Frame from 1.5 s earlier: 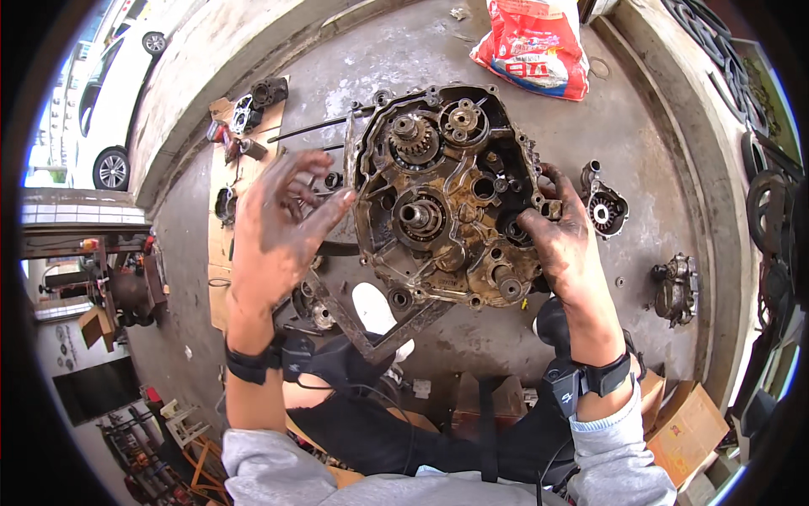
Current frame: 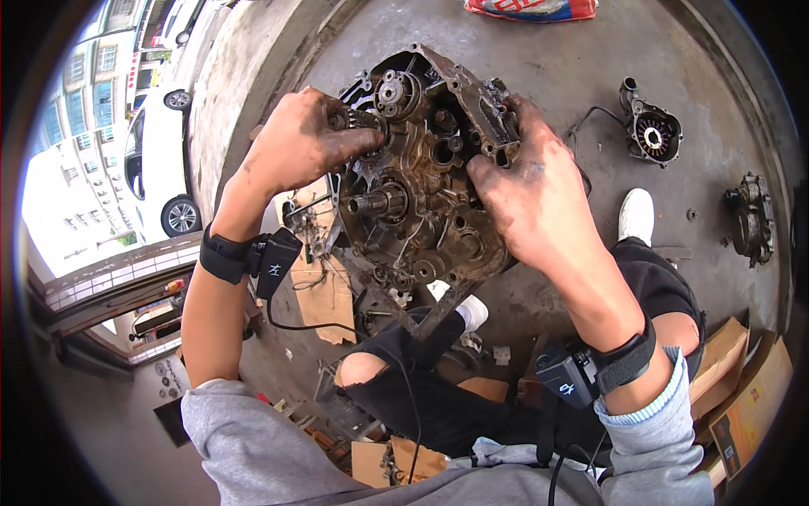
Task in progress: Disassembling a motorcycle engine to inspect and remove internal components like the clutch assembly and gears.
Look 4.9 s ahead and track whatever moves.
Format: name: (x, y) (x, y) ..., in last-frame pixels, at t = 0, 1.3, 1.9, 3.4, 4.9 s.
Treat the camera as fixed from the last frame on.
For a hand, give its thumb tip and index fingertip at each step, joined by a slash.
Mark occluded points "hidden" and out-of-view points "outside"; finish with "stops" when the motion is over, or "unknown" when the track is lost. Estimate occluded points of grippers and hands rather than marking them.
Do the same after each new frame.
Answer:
motorcycle engine crankcase: (423, 177) (417, 167) (444, 157) hidden (398, 3)
black metal frame stand: (411, 310) (400, 268) (389, 236) (394, 145) (309, 49)
left hand: (362, 148)/(347, 125) (339, 231)/(358, 216) (444, 268)/(437, 260) (339, 119)/(337, 119) (301, 52)/(338, 64)
right hand: (485, 163)/(509, 112) (479, 153)/(505, 114) (591, 115)/(593, 105) (391, 69)/(390, 82) outside/(463, 7)

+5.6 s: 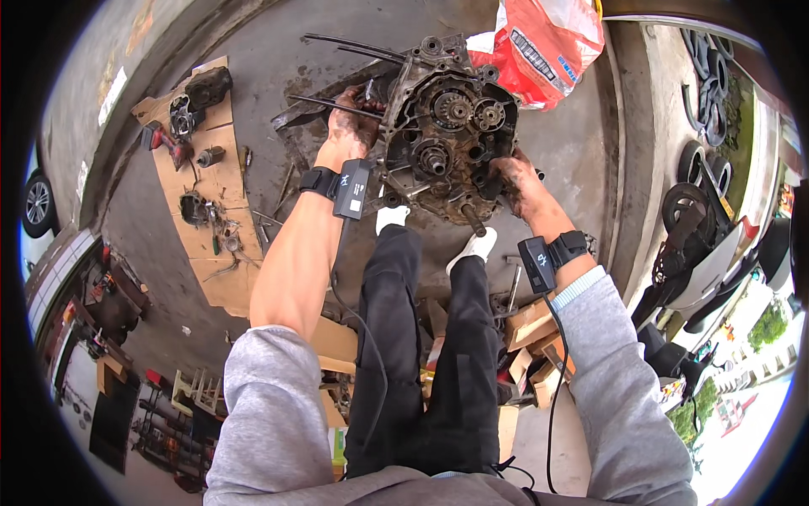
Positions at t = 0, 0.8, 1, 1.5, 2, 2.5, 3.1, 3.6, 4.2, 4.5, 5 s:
motorcycle engine crankcase: (445, 137) (449, 131) (462, 139) (471, 193) (504, 283) (497, 300) (447, 237) (444, 188) (454, 181) (447, 171) (450, 180)
left hand: (352, 87)/(361, 91) (374, 82)/(379, 84) (400, 86)/(403, 80) (475, 166)/(459, 175) (552, 305)/(546, 313) (507, 304)/(501, 315) (433, 215)/(434, 224) (421, 154)/(425, 159) (436, 124)/(437, 128) (437, 110)/(439, 109) (414, 159)/(405, 154)
right hand: (492, 164)/(493, 152) (514, 156)/(508, 155) (521, 164)/(510, 160) (492, 233)/(477, 222) (528, 310)/(506, 303) (495, 302)/(482, 300) (455, 238)/(449, 238) (455, 197)/(450, 195) (457, 201)/(452, 199) (550, 244)/(549, 238) (514, 280)/(519, 272)

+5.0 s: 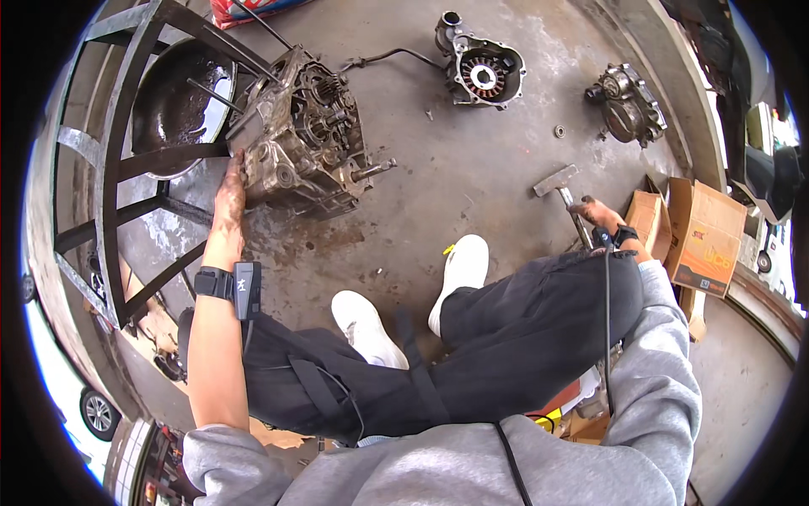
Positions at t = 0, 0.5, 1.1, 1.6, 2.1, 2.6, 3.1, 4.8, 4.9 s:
motorcycle engine crankcase: (303, 137) (299, 142) (312, 134) (321, 125) (322, 123) (312, 129) (316, 123) (322, 113) (323, 114)
metal-handled hammer: (569, 202) (573, 188) (593, 18) (396, 135) (386, 130) (414, 109) (418, 104) (442, 124) (437, 156)
left hand: (235, 158)/(244, 164) (241, 165)/(250, 153) (267, 169)/(271, 160) (272, 147)/(284, 138) (280, 134)/(291, 134) (335, 153)/(281, 143) (333, 152)/(279, 141) (337, 133)/(273, 128) (339, 132)/(276, 124)
right hand: (578, 215)/(575, 199) (572, 200)/(585, 203) (584, 48)/(581, 46) (375, 186)/(383, 196) (371, 174)/(393, 174) (399, 140)/(429, 149) (403, 133)/(424, 136) (414, 153)/(445, 174) (414, 170)/(446, 189)

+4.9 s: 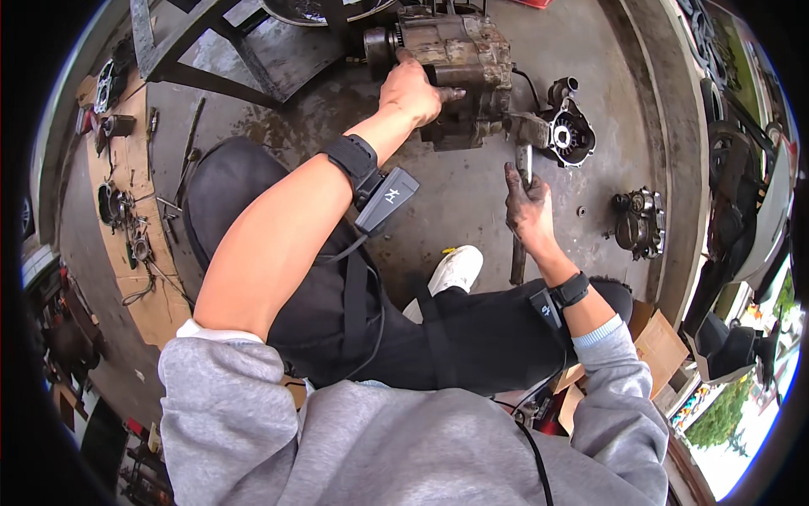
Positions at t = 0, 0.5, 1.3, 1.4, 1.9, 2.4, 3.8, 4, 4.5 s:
motorcycle engine crankcase: (455, 76) (448, 71) (429, 79) (430, 76) (434, 74) (454, 73) (428, 95) stops
metal-handled hammer: (525, 167) (603, 125) (565, 182) (569, 178) (589, 172) (595, 168) (552, 143) (568, 136) (540, 120)
left hand: (459, 98)/(408, 53) (484, 152)/(460, 137) (399, 82)/(412, 95) (397, 78)/(411, 86) (393, 76)/(413, 85) (420, 77)/(441, 85) (397, 52)/(392, 44) (408, 88)/(389, 79) (404, 232)/(406, 221)
right hand: (506, 164)/(515, 194) (574, 125)/(578, 131) (572, 158)/(560, 147) (579, 157)/(567, 146) (605, 158)/(595, 145) (613, 166)/(598, 144) (530, 161)/(534, 164) (544, 142)/(551, 160) (500, 144)/(515, 163)

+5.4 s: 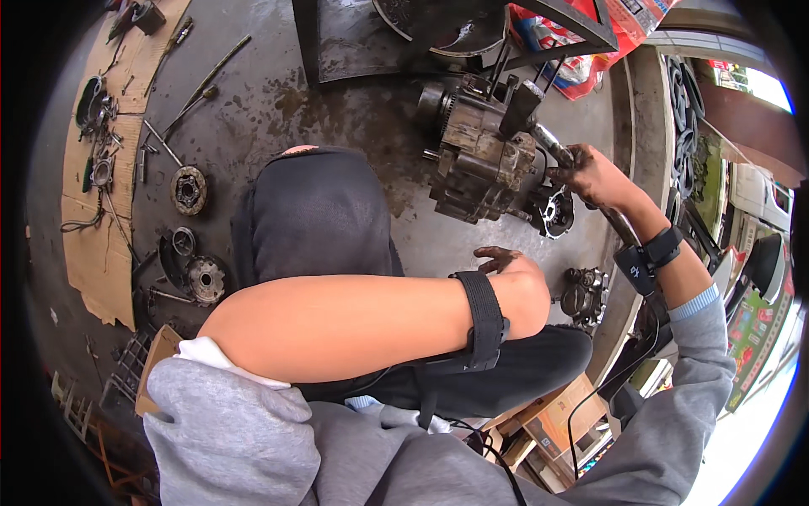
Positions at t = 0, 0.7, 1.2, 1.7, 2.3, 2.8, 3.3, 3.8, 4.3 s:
metal-handled hammer: (554, 147) (544, 86) (588, 135) (558, 63) (567, 41) (550, 103) (628, 208) (606, 290) (572, 286)
left hand: (494, 323)/(503, 304) (489, 327)/(498, 309) (485, 333)/(496, 316) (493, 330)/(499, 314) (480, 330)/(487, 317) (476, 336)/(487, 316) (470, 325)/(475, 322) (416, 112)/(401, 107) (451, 199)/(464, 167)
right hand: (547, 179)/(557, 162) (564, 131)/(572, 112) (604, 176)/(617, 164) (595, 128)/(601, 112) (628, 111)/(622, 83) (619, 164)/(620, 129) (654, 260)/(659, 245) (598, 322)/(605, 317) (537, 309)/(549, 309)

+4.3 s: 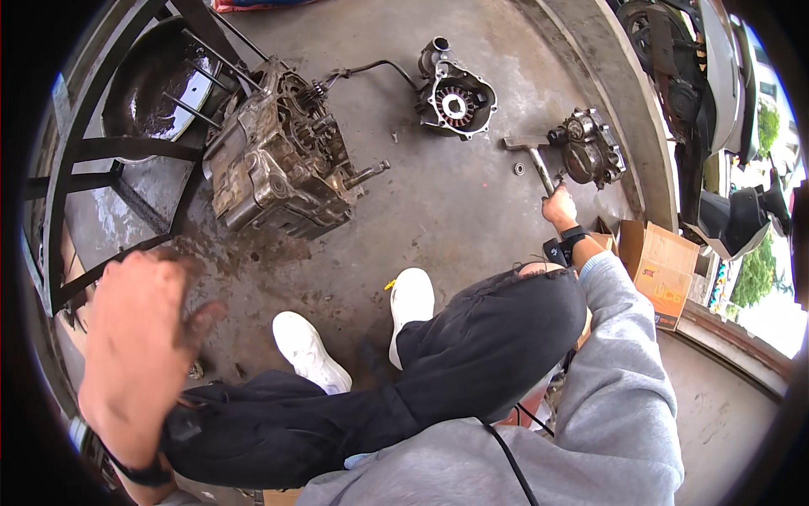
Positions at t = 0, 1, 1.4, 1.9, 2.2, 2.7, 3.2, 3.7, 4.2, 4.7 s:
motorcycle engine crankcase: (278, 158) (278, 158) (278, 158) (278, 158) (278, 158) (278, 158) (267, 160) (268, 159) (309, 157) (306, 163)
small metal ring nut: (518, 168) (502, 188) (477, 200) (490, 192) (529, 121) (525, 56) stops
left hand: (206, 313)/(191, 275) (224, 290)/(206, 243) (209, 264)/(196, 218) (212, 271)/(202, 220) (211, 269)/(205, 217) (198, 219)/(188, 200) (221, 153)/(244, 150) (253, 143)/(256, 147) (297, 153)/(278, 156) (212, 77)/(232, 95)
right hand: (548, 199)/(561, 190) (506, 175)/(517, 169) (476, 200)/(488, 189) (481, 197)/(490, 189) (534, 132)/(535, 127) (542, 123)/(523, 121) (278, 156)/(305, 119) (285, 129)/(298, 126) (286, 97)/(328, 53) (301, 93)/(319, 81)

